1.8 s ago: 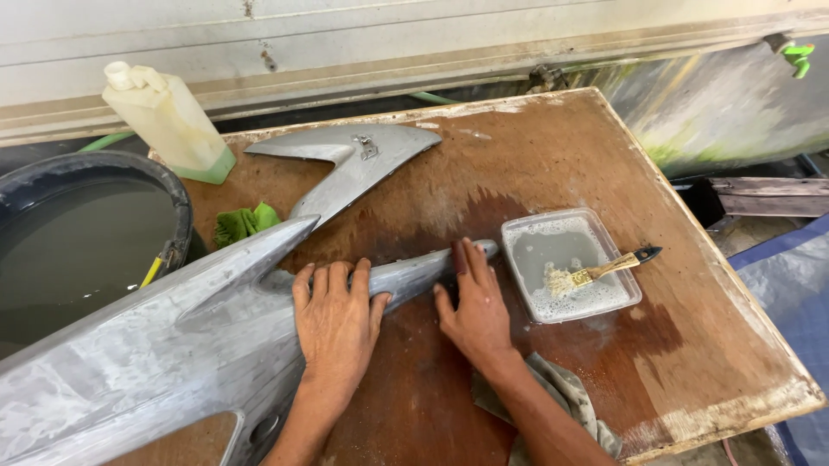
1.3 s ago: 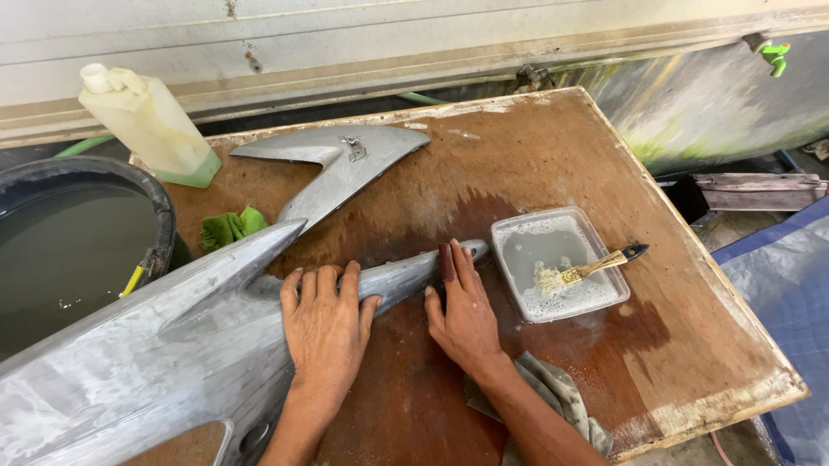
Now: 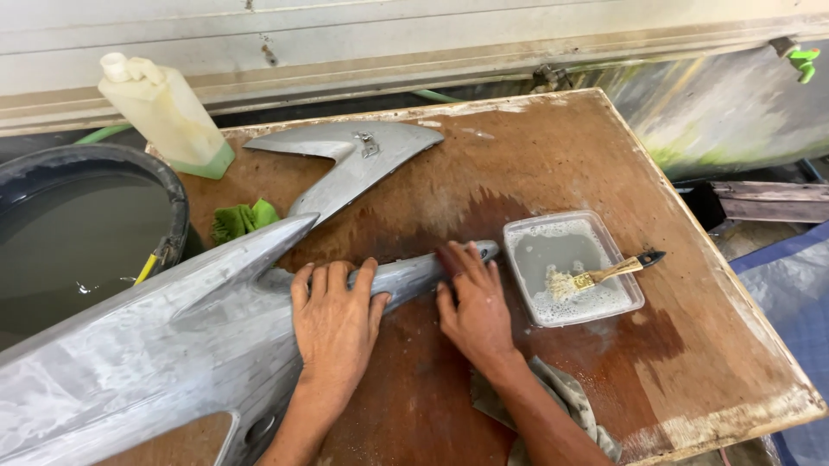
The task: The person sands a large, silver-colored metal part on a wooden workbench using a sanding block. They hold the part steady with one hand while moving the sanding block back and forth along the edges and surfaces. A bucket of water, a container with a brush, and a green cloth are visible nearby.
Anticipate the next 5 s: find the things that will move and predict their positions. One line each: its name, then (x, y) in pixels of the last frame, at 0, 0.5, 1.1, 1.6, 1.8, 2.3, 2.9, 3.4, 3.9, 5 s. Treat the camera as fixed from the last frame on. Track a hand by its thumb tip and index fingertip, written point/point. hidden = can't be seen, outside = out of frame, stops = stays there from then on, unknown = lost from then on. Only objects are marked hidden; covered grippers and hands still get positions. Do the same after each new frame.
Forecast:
large silver fairing panel: (188, 352) (187, 354) (188, 354) (189, 353) (187, 354) (187, 353) (187, 352) (188, 347) (185, 351) (124, 378)
small dark red sanding block: (448, 260) (429, 269) (460, 255) (463, 253) (428, 270) (435, 272) (465, 261) (478, 254) (421, 278) (372, 298)
left hand: (383, 295)/(368, 259) (384, 297)/(370, 265) (384, 297)/(370, 266) (384, 297)/(370, 266) (384, 297)/(370, 266) (384, 299)/(370, 266) (383, 296)/(368, 263) (384, 293)/(370, 262) (383, 298)/(369, 262) (248, 285)/(226, 241)
right hand: (443, 289)/(446, 250) (421, 296)/(417, 258) (449, 284)/(458, 268) (456, 280)/(460, 263) (422, 299)/(420, 264) (421, 308)/(430, 258) (440, 284)/(471, 244) (453, 277)/(482, 240) (407, 309)/(423, 259) (358, 332)/(370, 278)

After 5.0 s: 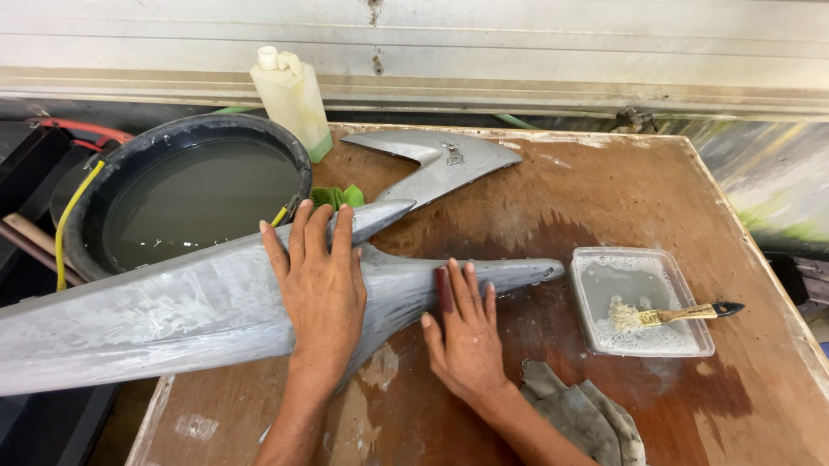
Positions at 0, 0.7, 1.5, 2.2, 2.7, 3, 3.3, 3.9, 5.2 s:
large silver fairing panel: (253, 304) (244, 312) (251, 309) (257, 306) (257, 303) (254, 305) (252, 307) (250, 307) (284, 293)
small dark red sanding block: (444, 289) (417, 286) (463, 281) (421, 297) (474, 280) (468, 275) (440, 279) (498, 264) (472, 245)
left hand: (353, 251)/(346, 210) (352, 245)/(350, 207) (350, 244)/(348, 207) (350, 247)/(347, 209) (348, 244)/(345, 210) (351, 247)/(346, 210) (351, 247)/(346, 210) (354, 251)/(346, 211) (385, 346)/(385, 319)
right hand: (427, 316)/(445, 270) (397, 314)/(416, 271) (439, 308)/(461, 273) (398, 325)/(421, 277) (444, 300)/(478, 266) (443, 300)/(463, 259) (422, 307)/(437, 262) (475, 289)/(493, 261) (454, 282)/(464, 248)

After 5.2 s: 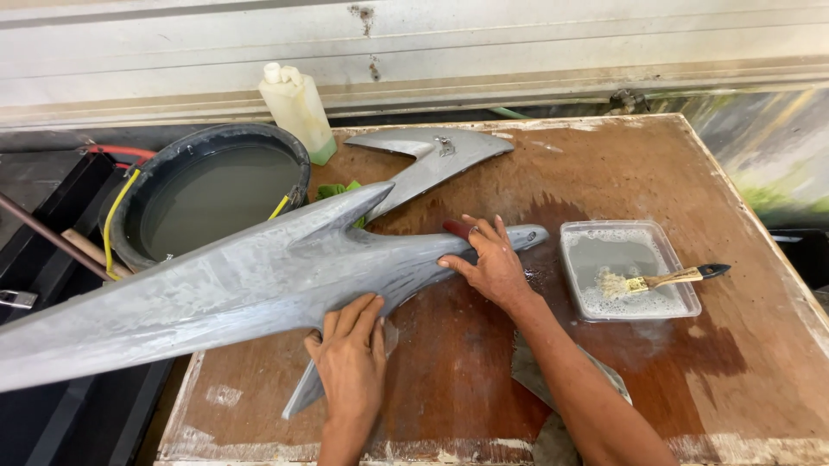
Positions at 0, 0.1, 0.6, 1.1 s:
large silver fairing panel: (288, 278) (286, 284) (316, 338) (334, 323)
small dark red sanding block: (457, 229) (458, 230) (461, 248) (452, 224)
left hand: (379, 323)/(378, 298) (382, 328)/(381, 302) (401, 374)/(401, 351) (392, 345)/(399, 322)
right hand: (442, 264)/(451, 232) (443, 266)/(449, 230) (457, 291)/(478, 275) (449, 260)/(471, 248)

